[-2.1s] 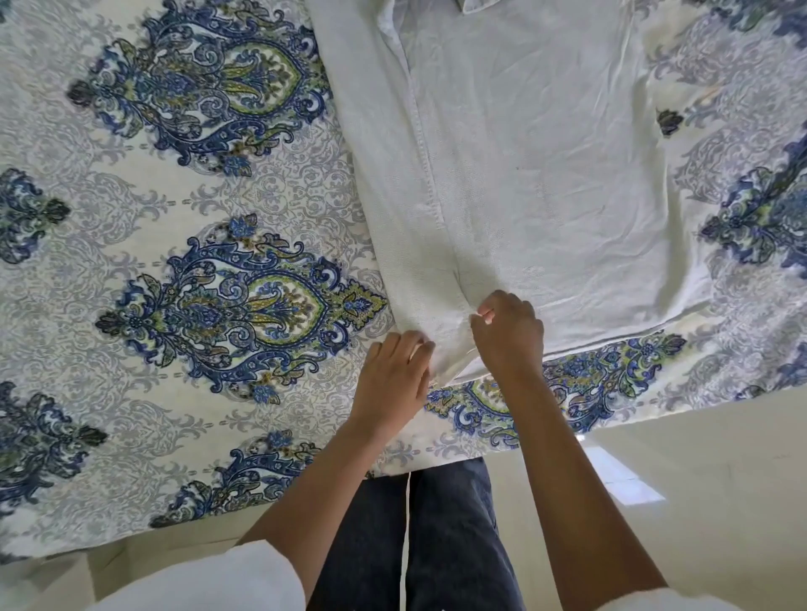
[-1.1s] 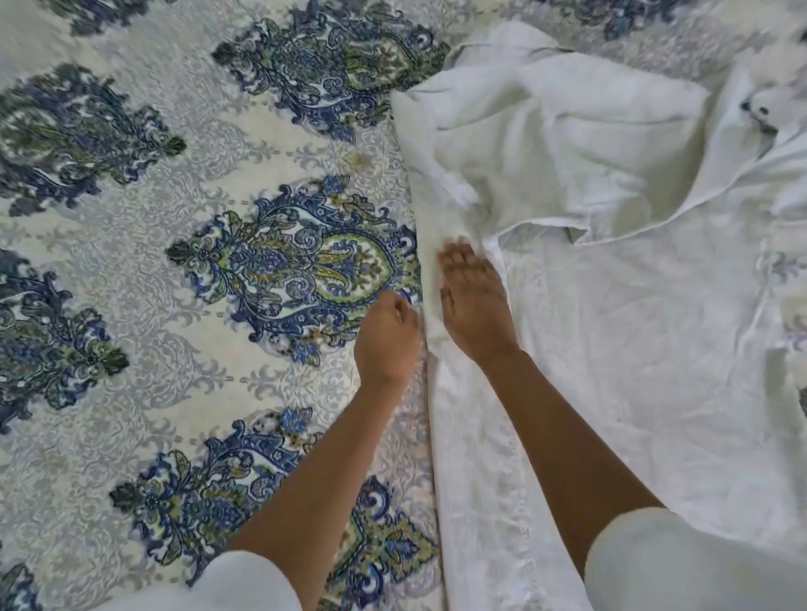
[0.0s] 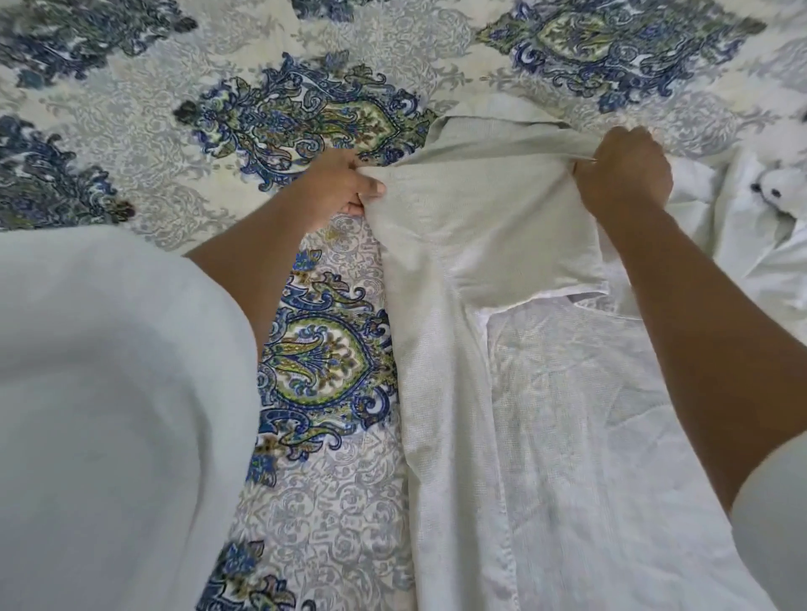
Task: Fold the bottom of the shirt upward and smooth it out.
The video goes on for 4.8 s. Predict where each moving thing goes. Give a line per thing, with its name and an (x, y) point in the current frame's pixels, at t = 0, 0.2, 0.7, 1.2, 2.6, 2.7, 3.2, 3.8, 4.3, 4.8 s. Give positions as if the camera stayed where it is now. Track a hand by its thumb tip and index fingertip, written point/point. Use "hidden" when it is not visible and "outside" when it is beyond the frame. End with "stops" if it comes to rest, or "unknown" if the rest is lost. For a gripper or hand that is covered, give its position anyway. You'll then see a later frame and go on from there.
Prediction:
white long-sleeved shirt: (567, 378) (563, 374) (587, 389) (587, 389) (604, 437) (605, 441) (605, 444) (597, 429) (597, 429) (575, 407)
left hand: (382, 193)/(371, 182) (369, 166)/(358, 158) (375, 240)/(374, 254) (452, 447)/(466, 384) outside outside outside outside (495, 451)/(455, 381) (509, 465)/(468, 381)
right hand: (588, 158)/(614, 143) (605, 167)/(615, 139) (420, 444)/(410, 385) (438, 549)/(444, 489) outside outside outside outside (681, 375)/(662, 358) (743, 219)/(739, 225)

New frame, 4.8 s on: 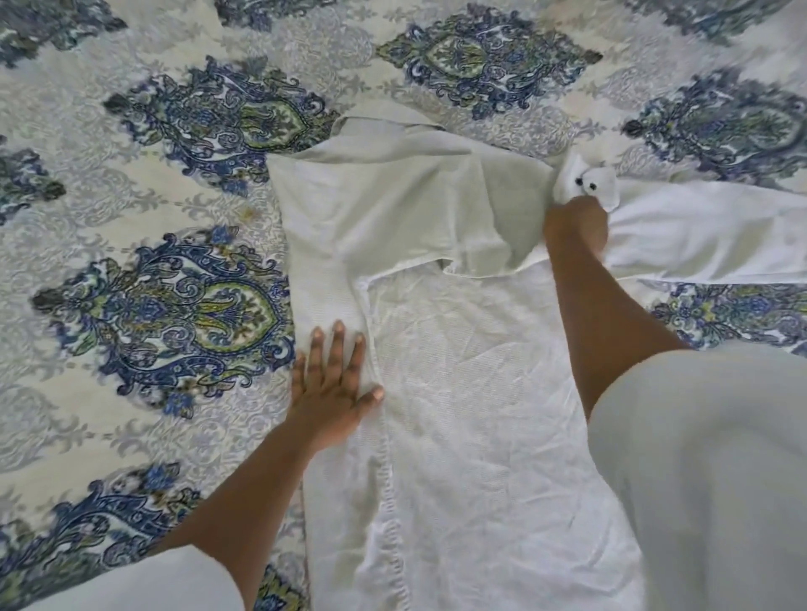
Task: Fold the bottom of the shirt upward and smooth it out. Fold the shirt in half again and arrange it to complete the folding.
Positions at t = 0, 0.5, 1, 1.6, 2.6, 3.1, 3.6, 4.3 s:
white long-sleeved shirt: (460, 359) (454, 373) (460, 375) (467, 363) (461, 383) stops
left hand: (382, 388)/(358, 330) (278, 372)/(307, 368) (378, 509)/(380, 508) outside (293, 168)/(308, 186) (303, 178)/(307, 174) (342, 231)/(332, 189) (377, 451)/(386, 402)
right hand: (561, 203)/(565, 208) (453, 450)/(433, 461) (419, 519)/(427, 523) outside (410, 316)/(411, 293) (439, 307)/(436, 303) (369, 328)/(386, 292) (385, 469)/(418, 430)

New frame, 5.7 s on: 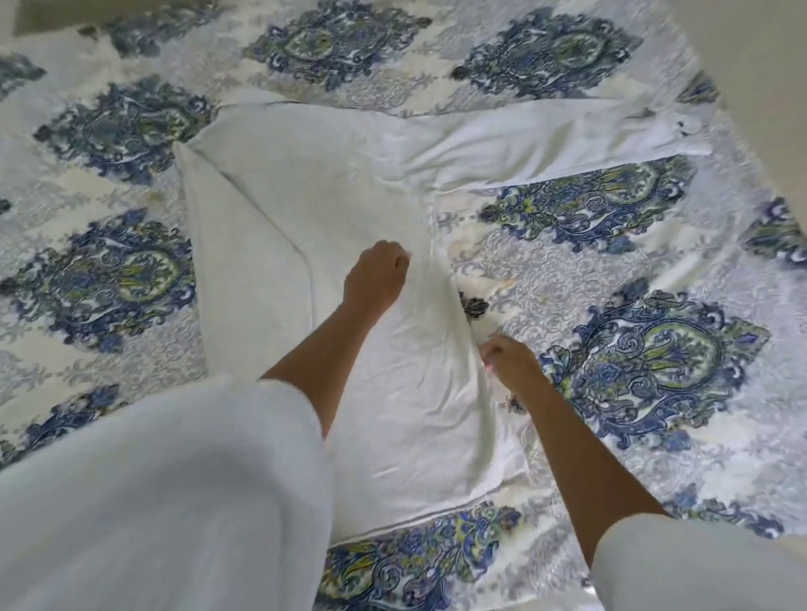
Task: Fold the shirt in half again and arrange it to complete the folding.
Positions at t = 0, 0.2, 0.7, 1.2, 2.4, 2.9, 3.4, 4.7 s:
white long-sleeved shirt: (334, 296) (350, 279) (338, 296) (304, 301) (301, 299) (303, 304) (300, 295) (297, 301)
left hand: (400, 251)/(401, 261) (426, 209)/(420, 208) (407, 168)/(407, 177) (334, 259)/(331, 257) (408, 501)/(405, 477) (404, 498)/(406, 479) (361, 457)/(371, 459) (377, 337)/(382, 302)
right hand: (488, 354)/(477, 353) (481, 367)/(477, 361) (463, 369)/(465, 365) (395, 450)/(396, 416) (460, 508)/(452, 491) (460, 513)/(465, 517) (437, 460)/(425, 457) (388, 394)/(402, 360)

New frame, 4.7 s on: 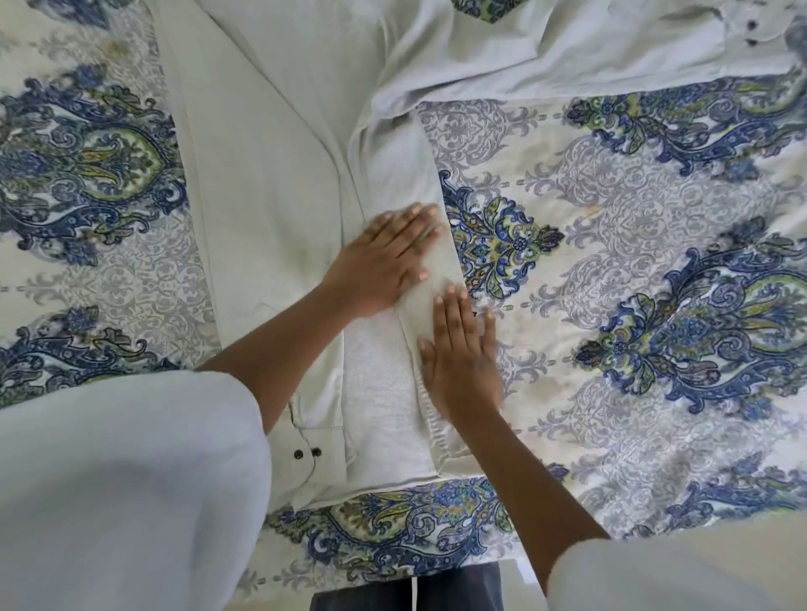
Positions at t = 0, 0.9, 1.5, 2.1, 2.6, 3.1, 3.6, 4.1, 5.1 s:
white long-sleeved shirt: (322, 214) (319, 190) (318, 180) (314, 197) (316, 180) (330, 199) (330, 196) (317, 189) (318, 204)
left hand: (422, 267)/(428, 223) (383, 139)/(389, 100) (299, 104)/(281, 84) (359, 78)/(356, 39) outside outside outside outside (380, 72)/(374, 33)
right hand: (431, 336)/(448, 297) (566, 117)/(556, 122) outside (427, 81)/(425, 65) (418, 75)/(408, 75) (405, 80)/(400, 89) (406, 80)/(400, 90) (412, 74)/(403, 84) (372, 148)/(385, 121)

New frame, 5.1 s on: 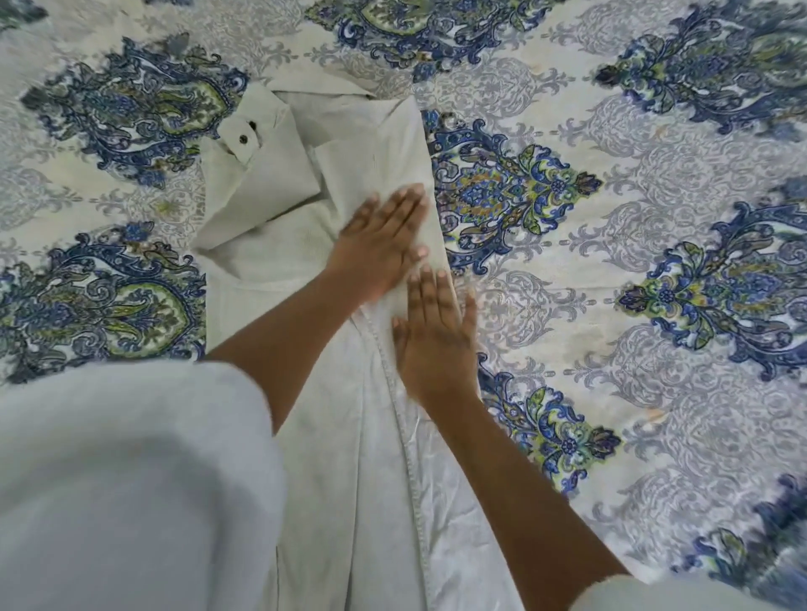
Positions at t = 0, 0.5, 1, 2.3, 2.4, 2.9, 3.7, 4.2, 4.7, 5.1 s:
white long-sleeved shirt: (338, 359) (338, 359) (338, 359) (321, 466) (335, 414) (344, 393) (342, 400) (341, 381) stops
left hand: (419, 249)/(416, 205) (430, 348)/(420, 302) (291, 238)/(267, 185) (339, 473)/(372, 480) (375, 487)/(434, 496) (415, 548)/(407, 545) (400, 602)/(401, 598) (379, 519)/(367, 526) (329, 374)/(320, 370) (330, 280)/(324, 276)
right hand: (404, 320)/(420, 287) (423, 456)/(446, 409) (394, 365)/(401, 326) outside/(652, 553) outside/(556, 590) outside outside outside (468, 585)/outside (424, 383)/(443, 410)

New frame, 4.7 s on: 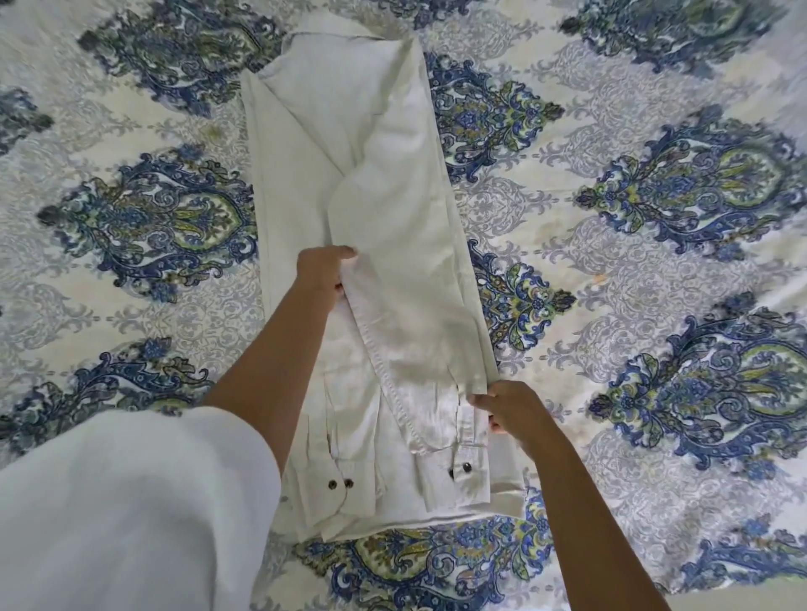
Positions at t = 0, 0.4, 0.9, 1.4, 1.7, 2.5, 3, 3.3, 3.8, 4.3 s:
white long-sleeved shirt: (366, 258) (365, 260) (365, 257) (364, 244) (361, 238) (365, 253) stops
left hand: (358, 253)/(350, 253) (355, 185)/(348, 185) (345, 173)/(347, 187) (344, 173)/(350, 185) (344, 173)/(350, 185) (370, 298)/(354, 263) (444, 398)/(444, 359) (453, 450)/(458, 406) (286, 409)/(315, 355) (305, 404)/(344, 379)
right hand: (466, 395)/(479, 408) (431, 255)/(446, 268) (406, 161)/(404, 146) (370, 156)/(365, 128) (395, 86)/(403, 55) (433, 253)/(450, 227) (452, 389)/(465, 354) (472, 439)/(480, 400) (525, 386)/(496, 347) (490, 369)/(439, 360)

